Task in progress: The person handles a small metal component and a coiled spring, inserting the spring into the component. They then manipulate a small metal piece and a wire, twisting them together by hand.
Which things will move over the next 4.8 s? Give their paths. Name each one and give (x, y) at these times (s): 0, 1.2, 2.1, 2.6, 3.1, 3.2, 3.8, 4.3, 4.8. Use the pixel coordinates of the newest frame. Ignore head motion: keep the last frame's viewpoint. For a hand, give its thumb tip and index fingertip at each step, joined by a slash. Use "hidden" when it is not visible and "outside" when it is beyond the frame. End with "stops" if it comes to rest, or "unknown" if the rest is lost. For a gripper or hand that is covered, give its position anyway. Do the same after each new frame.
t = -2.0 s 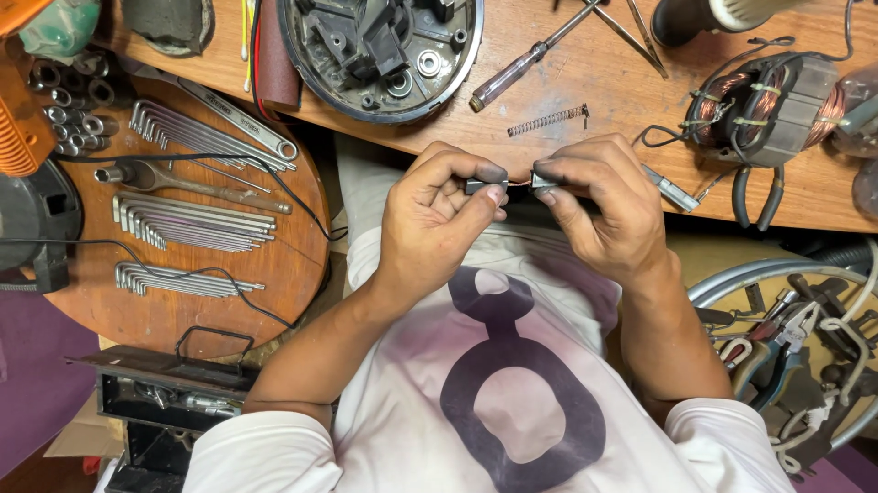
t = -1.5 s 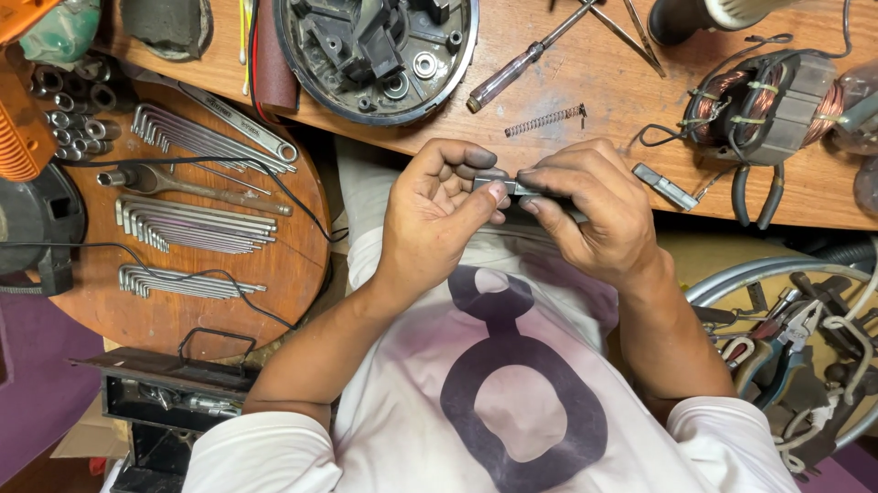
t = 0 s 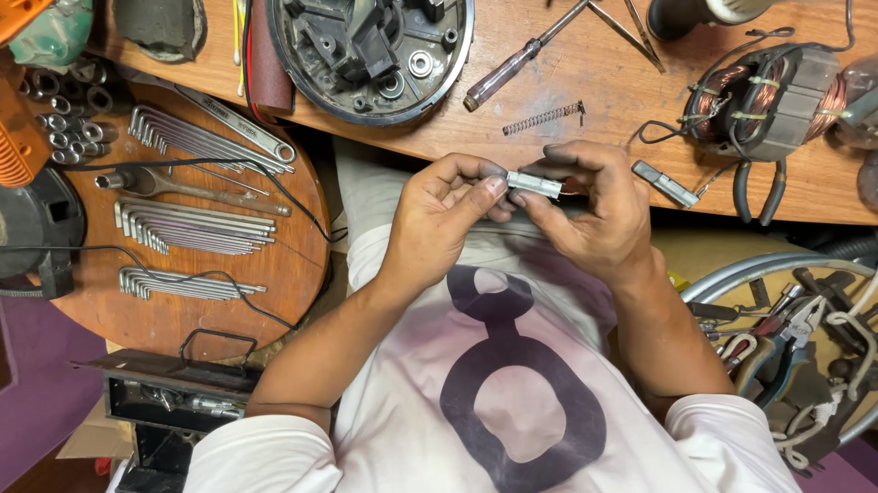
small silver metal brush holder: (534, 183) (512, 185) (482, 195) (473, 198) (448, 174) stops
carbon brush with copper wire: (573, 192) (538, 190) (515, 198) (515, 201) (485, 168) stops
coiled spring with metal end tab: (542, 119) (542, 119) (542, 119) (542, 119) (542, 119) (498, 128) (504, 141) (507, 146) (510, 151)
left hand: (499, 186)/(499, 174) (488, 179)/(488, 165) (504, 205)/(512, 180) (499, 204)/(508, 192) (471, 173)/(470, 173) stops
right hand: (522, 193)/(557, 151) (548, 189)/(551, 183) (530, 199)/(532, 198) (528, 200)/(531, 196) (533, 127)/(537, 104) (529, 120)/(530, 105) (530, 136)/(533, 129) (528, 138)/(530, 131) (530, 144)/(527, 137)

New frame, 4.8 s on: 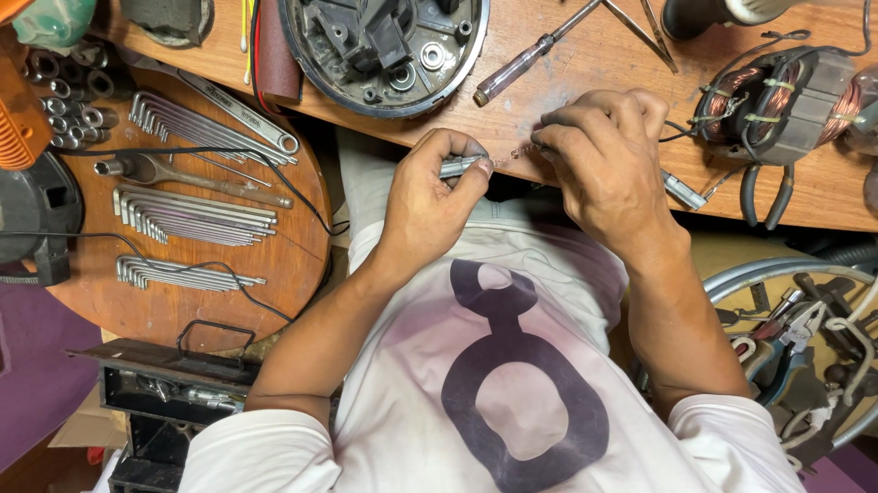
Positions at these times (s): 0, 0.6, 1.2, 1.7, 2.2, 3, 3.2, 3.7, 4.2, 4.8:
small silver metal brush holder: (460, 166) (458, 167) (459, 167) (461, 168) (463, 170) (469, 171) (476, 177) (483, 178) (487, 177) (501, 174)
carbon brush with copper wire: (499, 162) (497, 164) (498, 163) (501, 165) (503, 165) (509, 166) (517, 174) (523, 177) (527, 175) (535, 173)
coiled spring with metal end tab: (530, 148) (530, 155) (532, 157) (546, 153) (551, 150) (542, 124) (559, 113) stops
left hand: (482, 164)/(481, 164) (479, 163)/(478, 162) (484, 162)/(483, 162) (485, 165)/(483, 165) (488, 166)/(486, 166) (493, 170)/(489, 168) (500, 176)/(495, 176) (504, 179)/(501, 177) (510, 180)/(511, 163) (519, 181)/(526, 161)
right hand: (544, 141)/(541, 133) (545, 148)/(544, 142) (548, 155)/(545, 149) (546, 158)/(552, 140) (553, 157)/(559, 138) (543, 152)/(551, 130) (528, 178)/(533, 155) (535, 178)/(541, 170) (545, 171)/(546, 167) (548, 174)/(558, 168)

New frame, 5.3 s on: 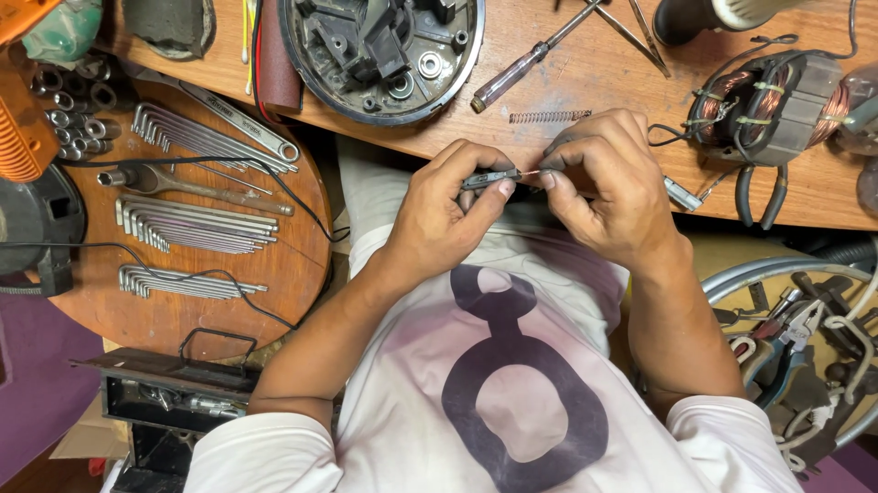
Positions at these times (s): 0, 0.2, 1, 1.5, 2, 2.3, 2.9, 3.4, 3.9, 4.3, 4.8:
small silver metal brush holder: (487, 179) (482, 181) (454, 165) (457, 169) (459, 171) (457, 172) (460, 176) (460, 178) (467, 179) (469, 176) (517, 157)
carbon brush with copper wire: (528, 173) (526, 172) (494, 147) (497, 155) (499, 159) (498, 163) (500, 169) (500, 171) (505, 171) (507, 168) hidden
coiled spring with metal end tab: (550, 116) (550, 116) (539, 128) (531, 141) (532, 144) (534, 148) (532, 156) (527, 163) (522, 167) (523, 164) (564, 154)
left hand: (508, 184)/(511, 167) (505, 178)/(508, 165) (471, 161)/(473, 157) (475, 165)/(478, 162) (479, 167)/(480, 163) (478, 171)/(480, 167) (479, 175)/(480, 172) (481, 178)/(482, 173) (486, 178)/(488, 173) (489, 176)/(491, 169) (530, 164)/(538, 149)
right hand: (545, 172)/(551, 167) (547, 170)/(548, 162) (557, 125)/(560, 118) (552, 137)/(553, 132) (555, 139)/(555, 132) (561, 138)/(559, 134) (558, 143)/(554, 135) (551, 152)/(547, 143) (540, 159)/(540, 151) (545, 164)/(545, 152) (589, 153)/(589, 139)

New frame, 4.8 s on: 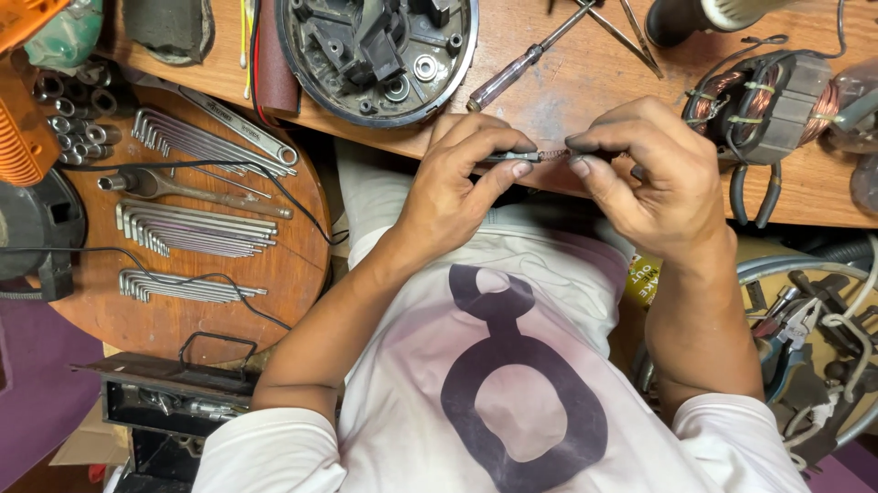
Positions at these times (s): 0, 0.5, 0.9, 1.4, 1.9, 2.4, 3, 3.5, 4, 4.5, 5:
small silver metal brush holder: (510, 157) (532, 147) (533, 146) (526, 148) (526, 147) (524, 151) stops
coiled spring with metal end tab: (556, 153) (565, 142) (561, 139) (562, 142) (561, 142) (558, 143) (570, 136) (572, 143) (595, 137) (569, 108) (549, 106)
left hand: (523, 165)/(531, 149) (534, 155)/(546, 136) (538, 156)/(546, 135) (529, 160)/(537, 138) (531, 162)/(535, 136) (534, 160)/(535, 146) (538, 158)/(539, 141) (539, 160)/(537, 140) (542, 160)/(538, 142) stops
right hand: (580, 152)/(581, 139) (583, 137)/(590, 130) (570, 138)/(577, 124) (568, 139)/(574, 121) (567, 148)/(563, 126) (558, 147)/(561, 119) (553, 154)/(561, 132) (552, 152)/(556, 136) (576, 138)/(582, 123) (565, 135)/(572, 121) (550, 144)/(557, 145)

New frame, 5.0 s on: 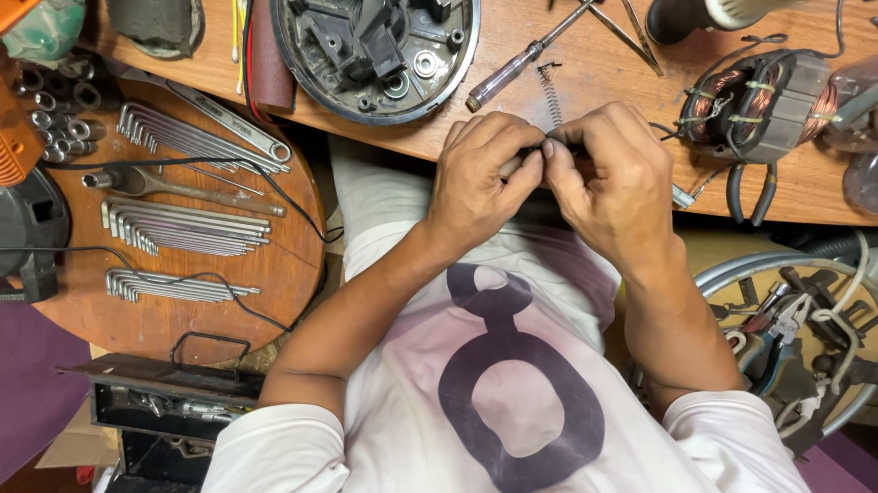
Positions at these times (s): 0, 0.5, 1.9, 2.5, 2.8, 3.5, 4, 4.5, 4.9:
coiled spring with metal end tab: (553, 100) (553, 98) (595, 70) (605, 116) (590, 127) (580, 133) (572, 142) (573, 145) (566, 146)
right hand: (553, 139)/(560, 140) (556, 149)/(557, 128) (597, 121)/(600, 95) (585, 134)/(589, 122) (563, 144)/(569, 130) (557, 146)/(562, 132) (550, 148)/(556, 132) stops

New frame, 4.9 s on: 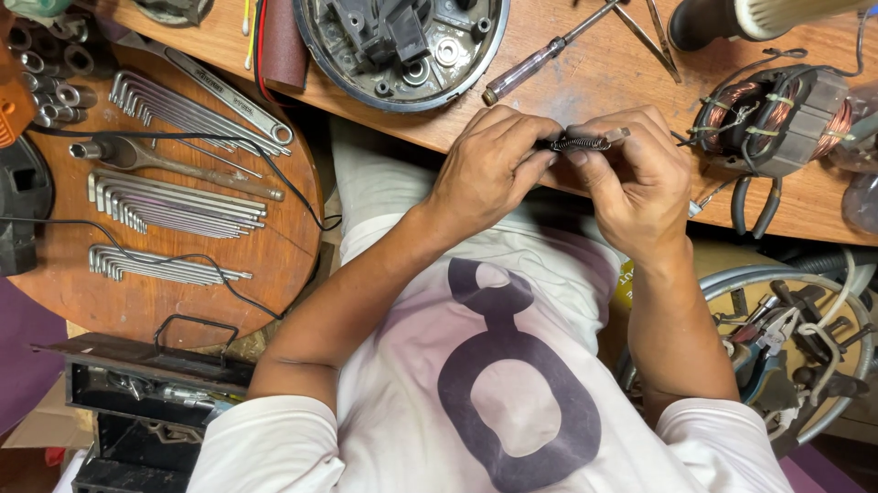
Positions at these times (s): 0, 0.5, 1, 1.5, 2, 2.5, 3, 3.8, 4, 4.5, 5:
small silver metal brush holder: (545, 144) (544, 145) (556, 142) (559, 141) (557, 142) (565, 147) (552, 150) (546, 151) (547, 150) (548, 151) (556, 151)
left hand: (551, 153)/(558, 135) (551, 153)/(559, 136) (572, 160)/(582, 128) (572, 146)/(581, 126) (565, 146)/(574, 128) (581, 145)/(591, 128) (579, 154)/(582, 136) (568, 155)/(572, 139) stops
right hand: (573, 146)/(577, 133) (566, 147)/(570, 134) (571, 146)/(580, 139) (570, 147)/(582, 142) (567, 151)/(584, 136) (574, 147)/(577, 144) (567, 148)/(579, 147) (565, 153)/(581, 150) (566, 153)/(577, 144) (563, 150)/(575, 145) (584, 156)/(597, 139)

